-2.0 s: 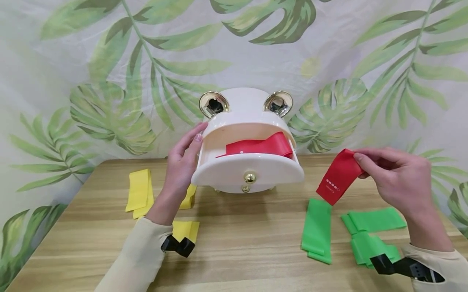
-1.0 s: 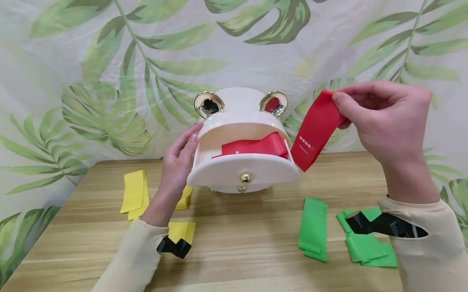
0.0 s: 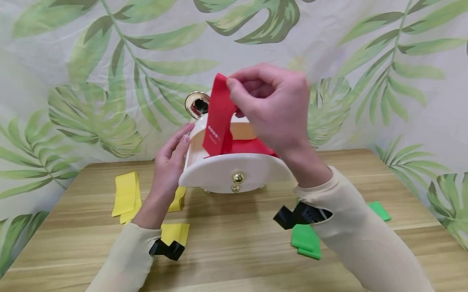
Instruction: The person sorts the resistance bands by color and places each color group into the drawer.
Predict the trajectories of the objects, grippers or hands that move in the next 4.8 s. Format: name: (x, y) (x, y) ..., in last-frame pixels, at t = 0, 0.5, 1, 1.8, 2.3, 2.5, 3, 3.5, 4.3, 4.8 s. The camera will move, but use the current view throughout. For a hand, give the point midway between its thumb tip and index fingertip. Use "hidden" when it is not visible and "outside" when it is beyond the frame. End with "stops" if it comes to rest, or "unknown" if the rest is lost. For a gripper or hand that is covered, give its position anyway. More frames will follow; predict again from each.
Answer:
red resistance band: (219, 116) (228, 134) (242, 145) stops
white half-round drawer with gold knob: (235, 167) (235, 167) (235, 167) (235, 167) (235, 167) (235, 167) (235, 167) (236, 167) (237, 149) (236, 142)
right hand: (222, 83) (226, 112) (252, 134) (261, 142) (273, 130) (277, 136) (249, 169) (231, 180) (231, 161) (229, 152)

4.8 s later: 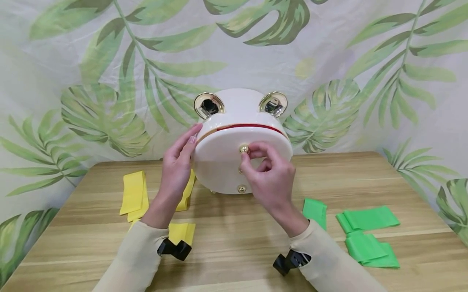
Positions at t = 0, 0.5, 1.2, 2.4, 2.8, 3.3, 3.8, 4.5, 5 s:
white rectangular drawer with gold knob: (233, 169) (233, 169) (233, 169) (240, 166) (242, 166) (243, 167) (244, 171) (246, 178) (247, 181)
right hand: (237, 153) (237, 148) (236, 147) (234, 170) (233, 170) (234, 171) (236, 181) (237, 193) (237, 199)

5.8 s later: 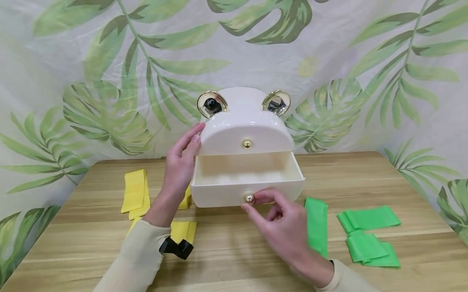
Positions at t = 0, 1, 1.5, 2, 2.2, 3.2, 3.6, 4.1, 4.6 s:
green resistance band: (317, 227) (317, 227) (317, 227) (313, 227) (313, 228) (315, 202) (322, 185) (324, 164) (300, 138)
right hand: (240, 201) (316, 168) (309, 185) (306, 200) (307, 203) (315, 181) (325, 167) (333, 138) (316, 108)

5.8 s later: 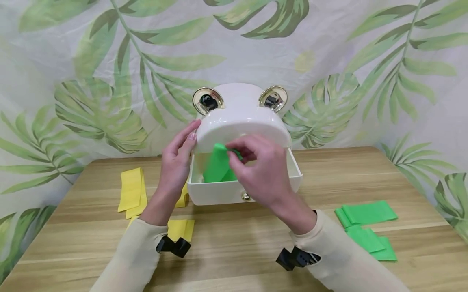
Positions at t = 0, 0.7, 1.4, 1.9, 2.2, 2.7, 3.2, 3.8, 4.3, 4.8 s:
green resistance band: (219, 165) (240, 171) (248, 173) stops
green resistance band: (366, 213) (366, 213) (366, 213) (366, 213) (366, 213) (366, 213) (366, 213) (343, 218) (341, 219) (350, 212)
right hand: (221, 150) (243, 164) (261, 163) (276, 156) (300, 153) (334, 163) (346, 187) (335, 209) (332, 211) (334, 200)

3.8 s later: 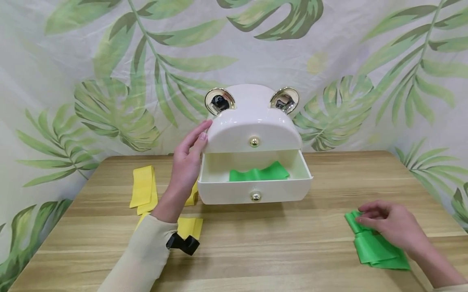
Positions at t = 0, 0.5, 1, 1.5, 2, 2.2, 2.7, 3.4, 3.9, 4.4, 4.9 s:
green resistance band: (356, 221) (354, 222) (365, 216) (349, 201) (333, 192) (332, 191) (330, 191) (315, 157) (258, 142) (227, 158) (242, 170)
right hand: (346, 213) (342, 215) (345, 204) (341, 187) (335, 173) (332, 170) (331, 169) (312, 126) (253, 109) (223, 134) (243, 155)

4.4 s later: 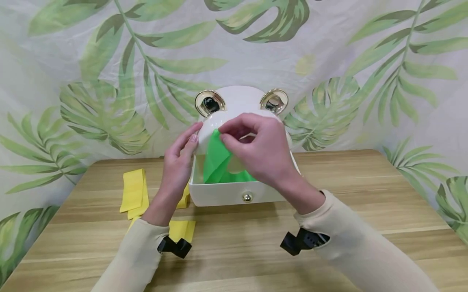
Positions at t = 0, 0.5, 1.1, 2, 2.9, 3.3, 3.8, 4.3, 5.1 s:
green resistance band: (217, 159) (233, 171) (247, 174) stops
green resistance band: (361, 247) (361, 247) (361, 247) (361, 247) (361, 247) (361, 247) (361, 247) (365, 248) (346, 234)
right hand: (213, 135) (233, 156) (254, 161) (276, 154) (323, 173) (338, 195) (341, 220) (338, 233) (339, 218)

